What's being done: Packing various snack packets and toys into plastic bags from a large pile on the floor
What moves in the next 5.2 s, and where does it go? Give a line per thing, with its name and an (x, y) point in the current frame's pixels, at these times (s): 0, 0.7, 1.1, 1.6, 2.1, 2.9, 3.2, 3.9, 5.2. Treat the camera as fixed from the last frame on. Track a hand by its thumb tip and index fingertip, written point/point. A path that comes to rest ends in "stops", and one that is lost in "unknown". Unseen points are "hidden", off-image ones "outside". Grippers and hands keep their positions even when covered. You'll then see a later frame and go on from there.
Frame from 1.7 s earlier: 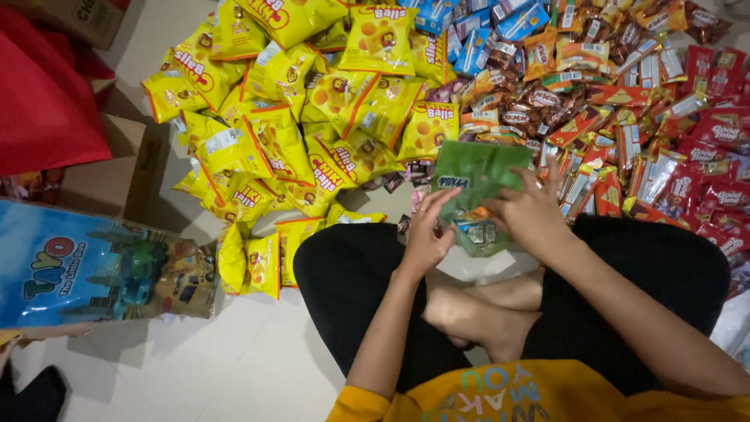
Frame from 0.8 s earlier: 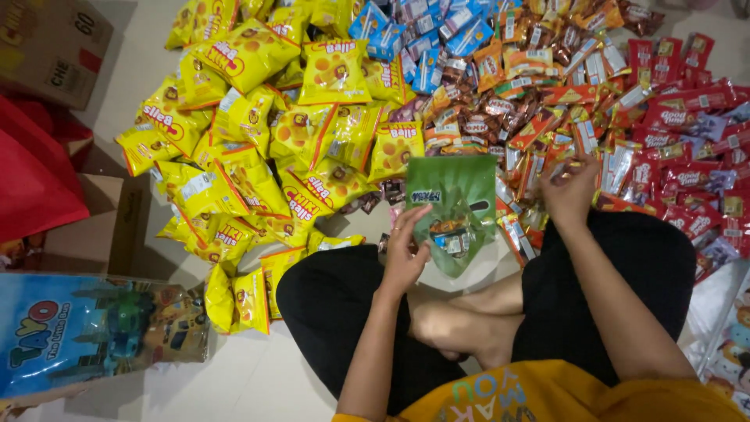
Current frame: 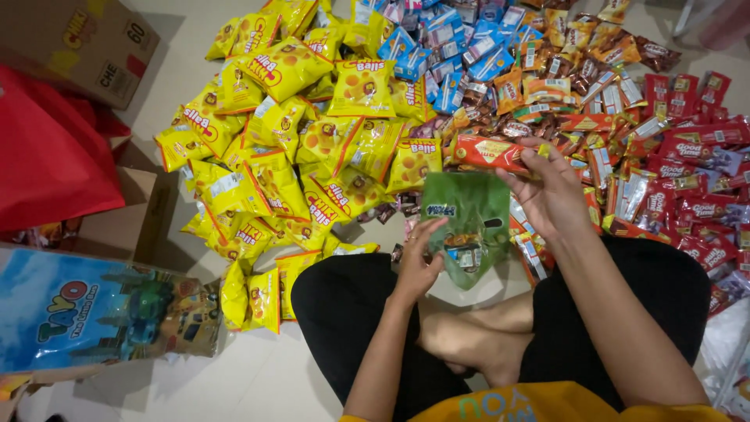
green Doraemon plastic bag: (466, 225) (465, 227) (467, 222) (472, 217) (478, 220) (482, 221) (476, 224) (472, 221) (463, 216)
red-orange wafer bar with gold ends: (498, 154) (495, 148) (462, 236) (465, 244) hidden hidden hidden hidden hidden
red Good Time cookie packet: hidden hidden hidden hidden (671, 189) (691, 144) (604, 97) (498, 156) (463, 238)
left hand: (440, 255)/(447, 219) (438, 254)/(449, 218) (438, 254)/(443, 216) (443, 254)/(445, 215) (439, 251)/(439, 216) (448, 247)/(446, 219) (443, 254)/(444, 218) (442, 251)/(445, 214) (431, 234)/(426, 207)
right hand: (529, 157)/(527, 145) (504, 179)/(513, 177) (482, 254)/(477, 239) (482, 243)/(476, 233) (635, 200)/(686, 200) (689, 153)/(701, 156) (611, 111)/(622, 112) (503, 165)/(513, 150) (467, 235)/(458, 227)

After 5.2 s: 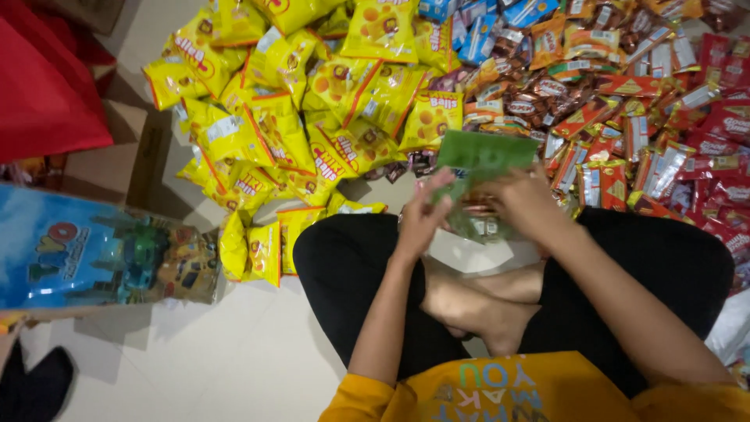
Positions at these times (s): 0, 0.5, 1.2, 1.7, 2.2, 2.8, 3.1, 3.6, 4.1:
green Doraemon plastic bag: (484, 182) (480, 189) (489, 190) (498, 191) (510, 194) (510, 196) (510, 197) (508, 190) (502, 193)
small pink and brown candies: hidden (358, 188) (390, 184) (435, 152) (479, 145) (487, 150) (497, 158) (486, 194) (504, 167)
left hand: (447, 199)/(445, 169) (396, 181)/(389, 167) (400, 188)/(395, 186) (433, 150)/(436, 134) (467, 139)/(482, 123) (447, 131)/(481, 129) (461, 131)/(500, 134) (497, 203)/(489, 203) (491, 174)/(493, 155)
right hand: (485, 203)/(477, 193) (518, 215)/(500, 207) (509, 252)/(511, 237) (512, 247)/(515, 235) (515, 244)/(518, 235) (516, 244)/(518, 235) (530, 243)/(522, 236) (542, 246)/(528, 241) (541, 244)/(527, 242)

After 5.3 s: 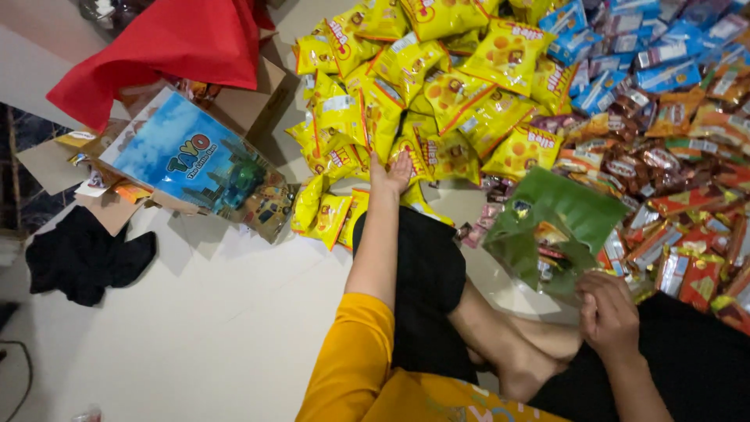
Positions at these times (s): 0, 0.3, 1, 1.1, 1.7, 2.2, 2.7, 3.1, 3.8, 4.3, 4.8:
green Doraemon plastic bag: (551, 231) (546, 231) (567, 254) (574, 258) (579, 252) (588, 234) (585, 230) (597, 253) (599, 105) (322, 150) (159, 208)
yellow Chiki Balls packet: (380, 117) (382, 111) (569, 168) (577, 180) (598, 167) (565, 237) (572, 255) (610, 240) hidden hidden hidden
left hand: (370, 151)/(394, 156) (373, 129)/(392, 133) (542, 182)/(512, 163) (540, 191)/(512, 173) (554, 195)/(535, 166) (530, 234)/(538, 199) (528, 252)/(503, 241) (526, 203)/(525, 210) outside (309, 199)/(301, 184) (175, 232)/(177, 228)
right hand: (593, 295)/(579, 289) (591, 300)/(579, 292) (586, 296)/(575, 288) (586, 296)/(575, 289) (589, 295)/(578, 289) (585, 294)/(576, 288) (579, 289)/(577, 284) (687, 284)/(657, 275) (517, 224)/(527, 190) (414, 250)/(417, 209) (500, 237)/(503, 217)

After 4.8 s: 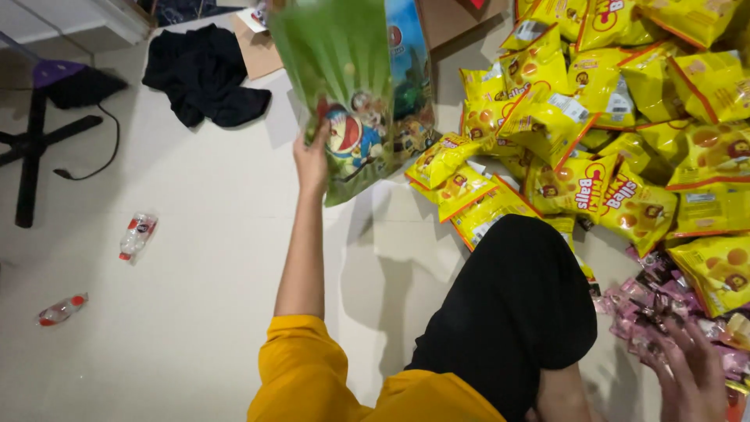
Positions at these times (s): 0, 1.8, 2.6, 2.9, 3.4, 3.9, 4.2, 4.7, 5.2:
green Doraemon plastic bag: (340, 94) (400, 93) stops
clear Disney Tsum Tsum plastic bag: hidden hidden outside outside outside (731, 375) (720, 328) (679, 317) (702, 317)
left hand: (328, 123)/(327, 118) (552, 258)/(553, 248) (614, 342)/(640, 336) (607, 339)/(638, 337) (624, 330)/(691, 293) (654, 354)/(703, 360) (642, 303)/(653, 314) (655, 338)/(648, 313) (720, 355)/(707, 338)
right hand: (671, 345)/(684, 324) outside outside outside (749, 419)/(729, 380) (737, 407)/(703, 399) (712, 400)/(724, 386) (660, 376)/(677, 371) (664, 369)/(681, 368)

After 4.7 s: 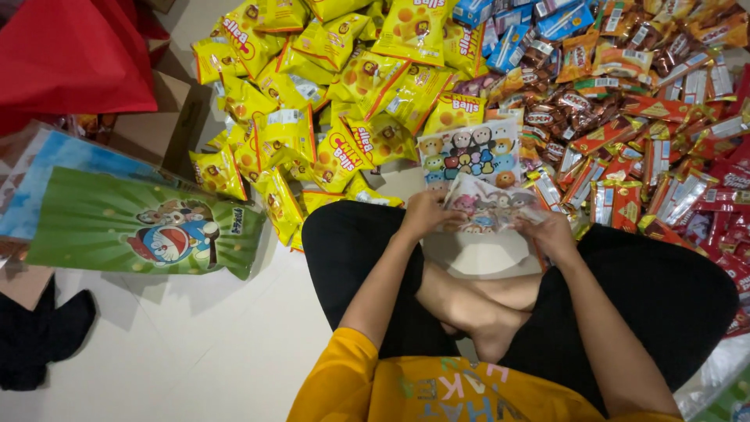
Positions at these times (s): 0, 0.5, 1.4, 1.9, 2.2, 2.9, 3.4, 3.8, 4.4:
clear Disney Tsum Tsum plastic bag: (478, 185) (474, 181) (475, 161) (493, 165) (497, 170) (481, 210) (483, 197) (480, 186) (472, 169)
small blue milk carton: (507, 47) (507, 47) (507, 47) (501, 46) (531, 34) (480, 162) (473, 215) (463, 229) hidden
left hand: (470, 217)/(456, 203) (478, 208)/(468, 202) (441, 184)/(456, 161) (448, 178)/(464, 165) (449, 179)/(465, 162) (446, 206)/(456, 190) (443, 213)/(460, 191) (442, 208)/(459, 185) (434, 193)/(448, 166)
right hand: (512, 227)/(517, 214) (505, 224)/(511, 213) (528, 107)/(524, 83) (507, 63)/(510, 32) (528, 44)/(534, 44) (487, 181)/(494, 181) (482, 230)/(488, 210) (482, 198)/(483, 192) (525, 152)/(525, 130)

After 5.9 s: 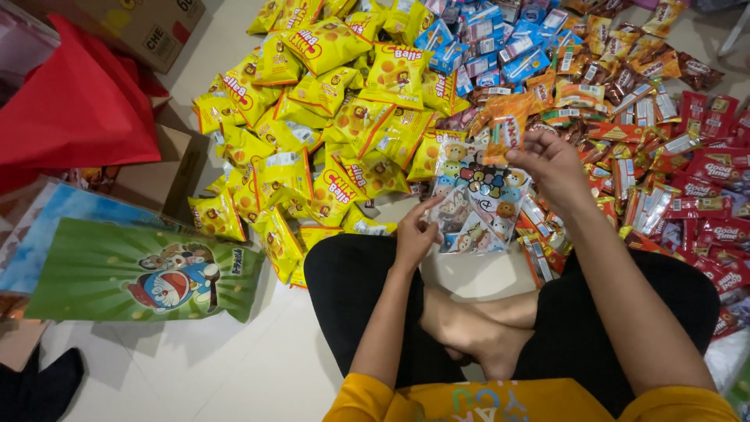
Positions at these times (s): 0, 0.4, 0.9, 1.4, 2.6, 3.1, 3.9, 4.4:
small orange snack packet: (504, 132) (448, 203) (465, 226) (463, 233) (457, 224) (458, 225) hidden hidden
red-orange wafer bar with gold ends: hidden (576, 158) (576, 158) (582, 158) (486, 178) (477, 182) (474, 218) (483, 216)
left hand: (432, 227)/(443, 198) (432, 226)/(437, 201) (434, 228)/(443, 197) (437, 227)/(445, 197) (436, 231)/(446, 200) (437, 230)/(446, 200) (438, 229)/(449, 197) (446, 222)/(448, 198)
right hand: (508, 159)/(518, 142) (458, 220)/(465, 211) (497, 221)/(491, 217) (545, 170)/(557, 162) (493, 205)/(510, 195) (486, 210)/(501, 184) (512, 221)/(489, 204) (689, 231)/(693, 199)

